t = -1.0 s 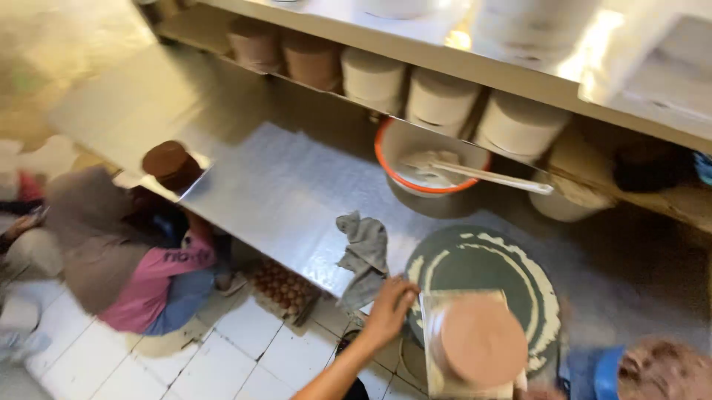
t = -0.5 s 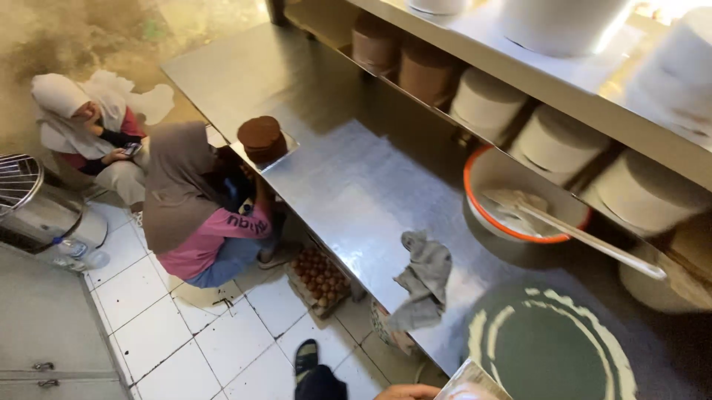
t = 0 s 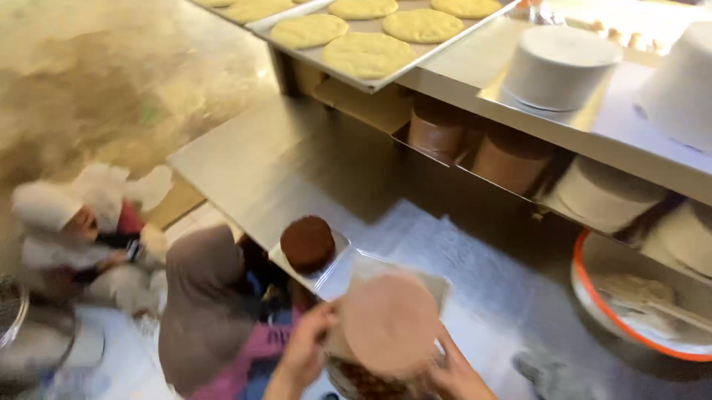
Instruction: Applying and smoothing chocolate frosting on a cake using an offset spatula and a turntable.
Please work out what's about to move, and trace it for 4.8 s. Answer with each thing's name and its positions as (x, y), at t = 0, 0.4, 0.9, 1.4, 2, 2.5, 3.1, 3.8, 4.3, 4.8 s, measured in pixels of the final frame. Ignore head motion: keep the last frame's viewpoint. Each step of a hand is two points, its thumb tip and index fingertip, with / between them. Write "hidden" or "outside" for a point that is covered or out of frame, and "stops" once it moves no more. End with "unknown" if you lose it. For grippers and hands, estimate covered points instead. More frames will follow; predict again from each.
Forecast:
light chocolate frosted cake on square board: (388, 322) (303, 108) (335, 87) (342, 93) (364, 89) (364, 89) (364, 89) hidden hidden hidden
dark chocolate sponge cake on silver board: (308, 244) (308, 244) (308, 244) (308, 244) (308, 244) (314, 246) (488, 369) outside stops
left hand: (333, 319)/(352, 298) (291, 147)/(307, 138) (333, 120)/(342, 117) (365, 134)/(368, 134) (275, 261)/(275, 262) (282, 278)/(288, 264) (425, 351)/(431, 326) outside outside outside
right hand: (404, 347)/(407, 303) (351, 183)/(361, 165) (387, 142)/(393, 137) (394, 146)/(397, 144) (346, 310)/(346, 304) (339, 281)/(343, 277) outside outside outside outside

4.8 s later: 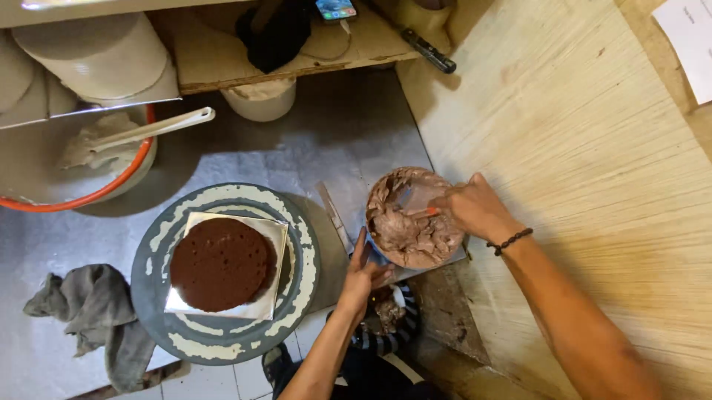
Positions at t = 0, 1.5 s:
orange-handled spatula: (425, 212) (439, 225)
left hand: (376, 267)/(361, 231) (269, 376)/(279, 349)
right hand: (452, 211)/(432, 206) (456, 229)/(454, 221)

